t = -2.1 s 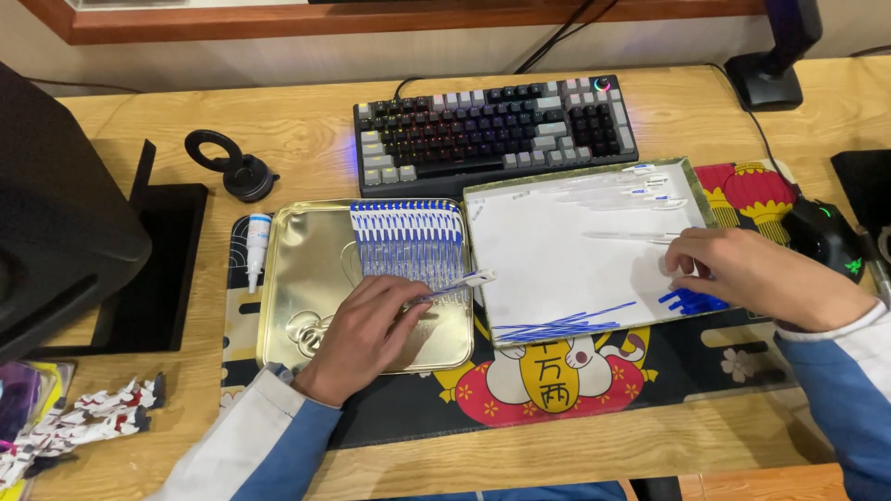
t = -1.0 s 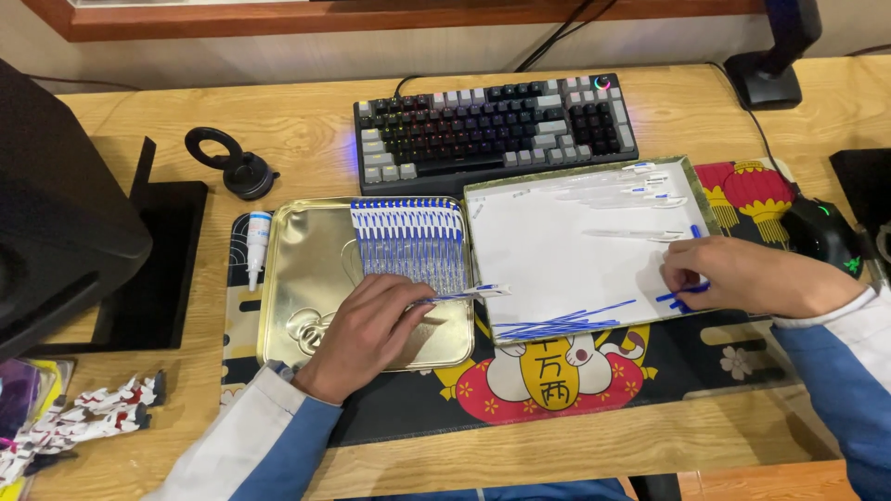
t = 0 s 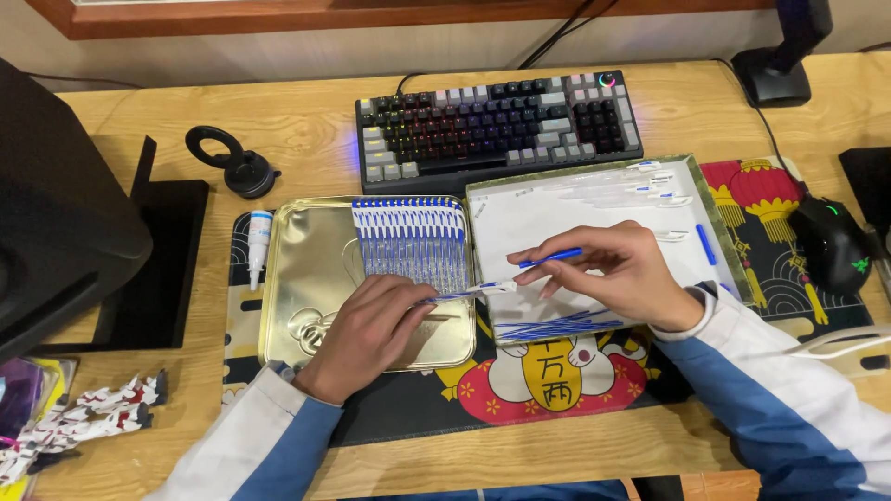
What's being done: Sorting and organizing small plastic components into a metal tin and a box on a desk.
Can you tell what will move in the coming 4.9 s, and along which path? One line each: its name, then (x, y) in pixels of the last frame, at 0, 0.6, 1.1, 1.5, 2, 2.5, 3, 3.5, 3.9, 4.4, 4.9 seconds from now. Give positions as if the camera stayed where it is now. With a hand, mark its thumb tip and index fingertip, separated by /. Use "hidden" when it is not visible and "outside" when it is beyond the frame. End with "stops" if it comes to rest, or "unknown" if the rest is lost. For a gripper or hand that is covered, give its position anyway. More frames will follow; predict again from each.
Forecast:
blue pen plunger: (550, 257) (551, 270) (541, 275) (539, 270) (530, 286) (531, 286) (541, 279) (543, 261) (540, 261) (536, 262) (532, 266)
left hand: (427, 308)/(435, 294) (429, 308)/(438, 294) (426, 309)/(434, 294) (427, 310)/(435, 295) (428, 317)/(439, 300) (430, 321)/(441, 306) (438, 324)/(437, 302) (433, 315)/(438, 298) (430, 315)/(436, 297) (429, 311)/(434, 297) (415, 301)/(424, 288)
right hand: (543, 272)/(529, 260) (543, 280)/(528, 276) (533, 281)/(517, 281) (532, 278)/(504, 260) (531, 292)/(482, 259) (538, 280)/(501, 223) (534, 290)/(507, 218) (561, 259)/(538, 263) (566, 254)/(544, 263) (548, 261)/(531, 270) (540, 275)/(517, 271)

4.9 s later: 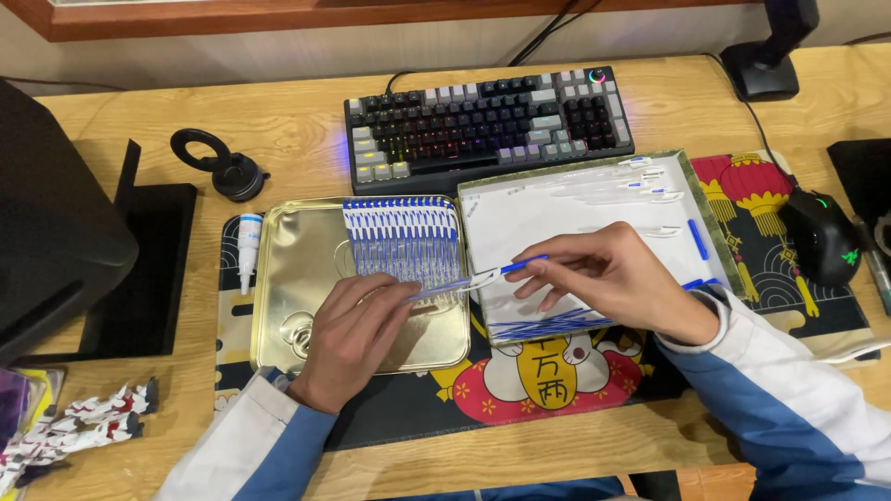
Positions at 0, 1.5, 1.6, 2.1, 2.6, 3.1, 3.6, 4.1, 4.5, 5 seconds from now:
clear pen barrel with white clip: (452, 287) (478, 313) (479, 314) (459, 317) (467, 310) (435, 284) (319, 251) (341, 255) stops
blue pen plunger: (525, 264) (528, 305) (531, 307) hidden hidden hidden hidden hidden hidden hidden
left hand: (409, 302)/(417, 289) (432, 322)/(445, 308) (429, 322)/(445, 306) (423, 318)/(439, 303) (432, 321)/(446, 299) (424, 312)/(430, 283) (323, 263)/(315, 236) (351, 267)/(339, 236) (352, 266)/(345, 242) (359, 265)/(345, 231)
right hand: (533, 274)/(511, 270) (480, 321)/(473, 309) (484, 323)/(472, 309) (502, 327)/(453, 314) (476, 319)/(460, 313) (494, 279)/(468, 229) (587, 227)/(588, 209) (598, 210)/(622, 200) (609, 212)/(629, 195) (613, 218)/(623, 200)

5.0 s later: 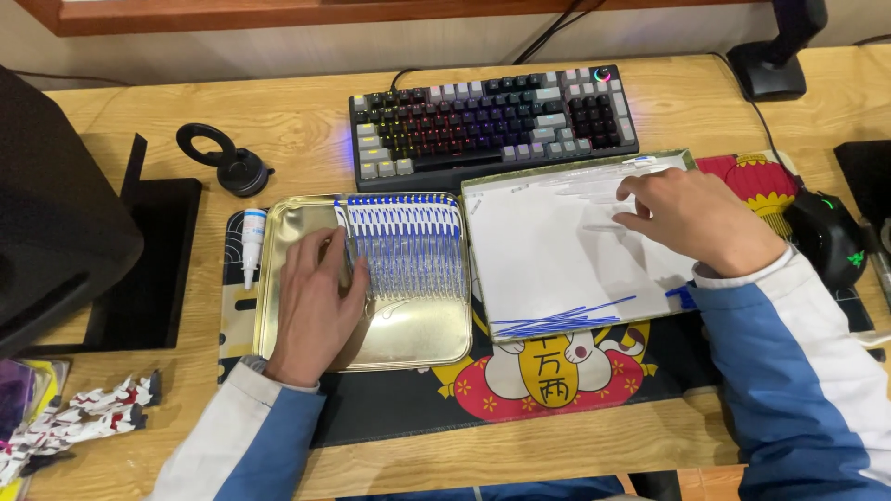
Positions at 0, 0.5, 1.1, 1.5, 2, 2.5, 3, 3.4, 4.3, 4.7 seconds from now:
clear pen barrel with white clip: (610, 227) (610, 227) (611, 228) (624, 230) (565, 246) (478, 314) (482, 301) stops
left hand: (361, 262)/(347, 228) (362, 262)/(349, 230) (361, 262)/(347, 227) (362, 259)/(346, 226) (354, 258)/(354, 222) (444, 330)/(459, 305) (434, 317)/(449, 299) stops
right hand: (616, 218)/(626, 200) (622, 218)/(624, 199) (615, 221)/(618, 219) (618, 229)/(621, 236) (545, 255)/(533, 246) (469, 326)/(461, 322) (498, 246)/(473, 225) (497, 262)/(472, 236) (504, 246)/(493, 237) (516, 242)/(517, 236)

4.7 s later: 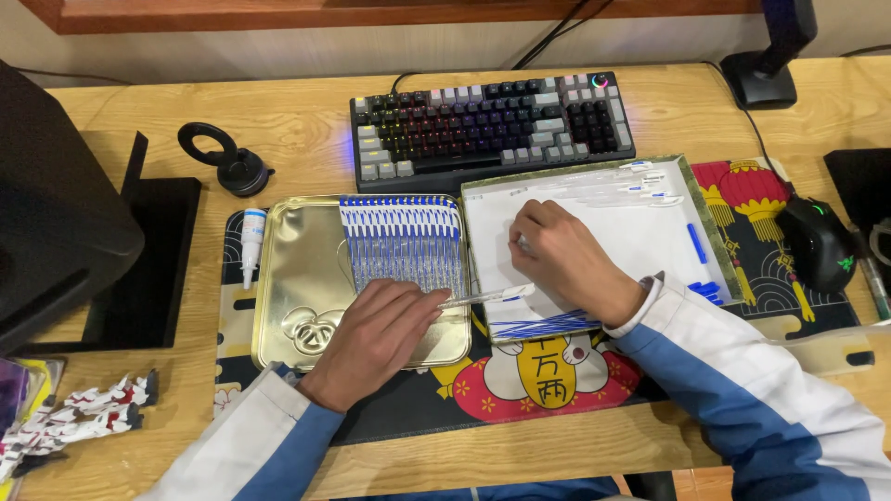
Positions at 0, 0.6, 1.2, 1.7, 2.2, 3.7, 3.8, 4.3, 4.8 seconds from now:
clear pen barrel with white clip: (482, 298) (457, 275) (456, 269) (461, 275) stops
left hand: (433, 314)/(450, 294) (414, 297)/(428, 276) (413, 298)/(427, 277) (417, 302)/(432, 287) (416, 303)/(431, 286) stops
right hand: (516, 242)/(516, 237) (513, 255)/(505, 243) (515, 247)/(498, 243) (508, 262)/(492, 254) (549, 305)/(551, 296) (612, 269)/(591, 269) (609, 261)/(591, 263) (550, 288)/(544, 283) (568, 287)/(554, 284)

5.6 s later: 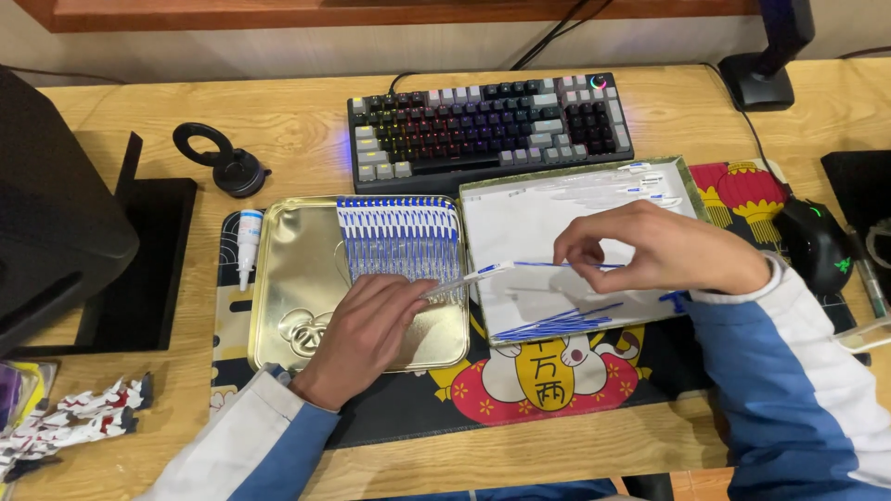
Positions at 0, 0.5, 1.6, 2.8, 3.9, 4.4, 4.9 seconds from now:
clear pen barrel with white clip: (457, 281) (455, 281) (455, 277) (464, 283) (476, 281) (462, 308) (448, 304)
thin blue ink refill: (568, 264) (591, 239) (580, 236) (533, 260) (472, 283) hidden hidden
left hand: (419, 310)/(433, 286) (418, 308)/(435, 284) (407, 305)/(429, 282) (420, 308)/(434, 275) (438, 322)/(440, 276) (437, 327)/(455, 303) (435, 324)/(444, 302)
right hand: (586, 275)/(559, 266) (593, 259)/(576, 251) (588, 236)/(570, 240) (539, 258)/(515, 266) (519, 275)/(498, 263) (508, 301)/(482, 292) (640, 278)/(633, 266)

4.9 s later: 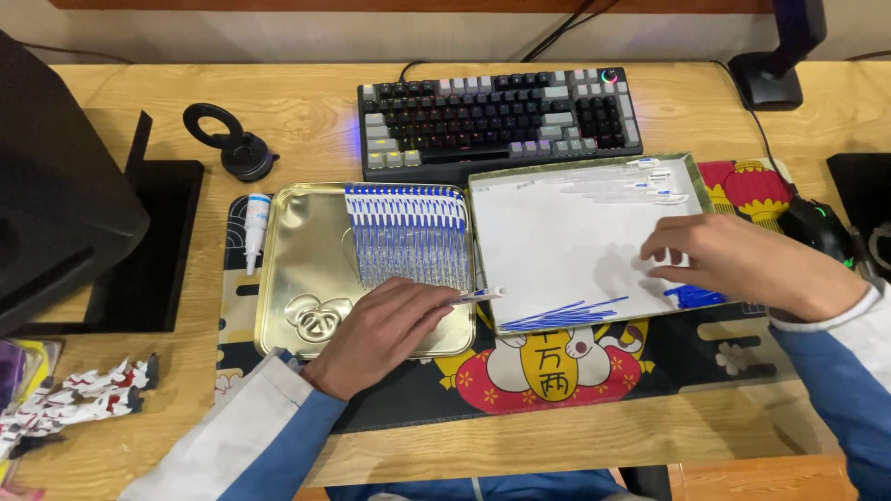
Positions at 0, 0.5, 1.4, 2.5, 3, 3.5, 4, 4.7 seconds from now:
clear pen barrel with white clip: (459, 298) (468, 297) (468, 295) (472, 293) (467, 286) (467, 279) (473, 277) (463, 269)
blue pen plunger: hidden (686, 291) (686, 293) (562, 279) (549, 265) (545, 250) (549, 265) (529, 269)
left hand: (447, 318)/(456, 296) (451, 320)/(461, 298) (449, 319)/(460, 294) (445, 310)/(464, 290) (438, 300)/(459, 282) (437, 304)/(449, 276) (448, 296)/(461, 272) (428, 278)/(442, 262)
right hand: (650, 277)/(643, 265) (692, 304)/(694, 299) (684, 300)/(688, 296) (541, 288)/(529, 287) (532, 277)/(522, 271) (530, 266)/(516, 257) (523, 279)/(514, 267) (547, 274)/(501, 264)

